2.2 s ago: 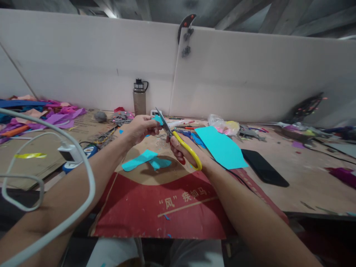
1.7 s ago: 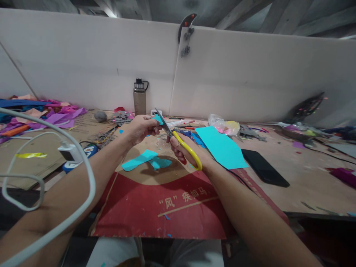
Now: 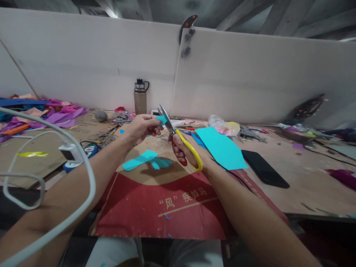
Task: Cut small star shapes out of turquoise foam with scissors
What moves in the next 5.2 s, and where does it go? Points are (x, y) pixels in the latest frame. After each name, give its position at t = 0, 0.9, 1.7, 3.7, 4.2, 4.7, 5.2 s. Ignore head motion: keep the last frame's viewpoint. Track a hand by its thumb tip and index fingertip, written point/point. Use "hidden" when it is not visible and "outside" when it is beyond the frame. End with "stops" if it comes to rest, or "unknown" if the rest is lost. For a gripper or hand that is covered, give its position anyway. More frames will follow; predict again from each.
scissors with yellow and red handles: (177, 137) (182, 134) (192, 129) (175, 139) stops
small turquoise foam star: (161, 119) (161, 119) (174, 133) (161, 120) stops
left hand: (164, 122)/(157, 126) (166, 124)/(160, 124) (171, 134)/(171, 132) (163, 120)/(155, 123) stops
right hand: (169, 133)/(173, 141) (172, 128)/(174, 136) (178, 129)/(183, 123) (167, 139)/(167, 142) (168, 137)/(168, 143) stops

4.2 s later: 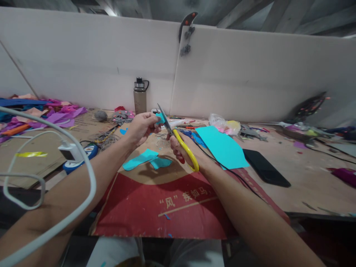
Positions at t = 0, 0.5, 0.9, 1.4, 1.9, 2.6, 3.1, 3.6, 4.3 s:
scissors with yellow and red handles: (175, 137) (175, 137) (176, 137) (176, 136) (177, 136) (189, 130) (192, 128) (193, 128) (190, 128)
small turquoise foam star: (160, 118) (161, 118) (161, 118) (163, 119) (165, 120) (174, 129) (176, 129) (172, 127) (173, 134)
left hand: (162, 119)/(155, 123) (163, 119)/(156, 123) (164, 120)/(157, 123) (166, 122)/(159, 124) (170, 122)/(163, 127) (172, 130)/(174, 131) (177, 130)/(171, 134) (173, 128)/(166, 131) (176, 130)/(170, 136)
right hand: (167, 137)/(168, 142) (169, 135)/(168, 142) (169, 135)/(169, 141) (170, 134)/(170, 140) (171, 133)/(171, 140) (177, 126)/(180, 127) (175, 131)/(183, 124) (178, 130)/(185, 123) (174, 132)/(181, 126)

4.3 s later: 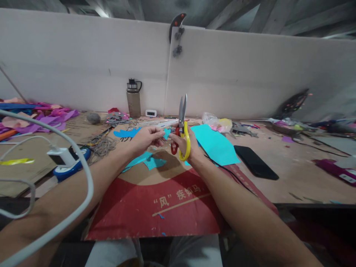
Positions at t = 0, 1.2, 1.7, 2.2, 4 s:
scissors with yellow and red handles: (182, 128) (191, 124) (188, 124) hidden hidden
small turquoise foam star: (166, 134) (177, 163) stops
leaf-shaped turquoise foam scrap: (159, 162) (159, 162) (159, 162) (159, 164) (153, 121)
left hand: (169, 131)/(163, 137) (167, 149)/(169, 148) (154, 167)/(157, 162) (159, 168)/(160, 162) (159, 123)/(152, 126)
right hand: (167, 132)/(174, 126) (178, 126)/(184, 121) (175, 128)/(181, 123) unknown

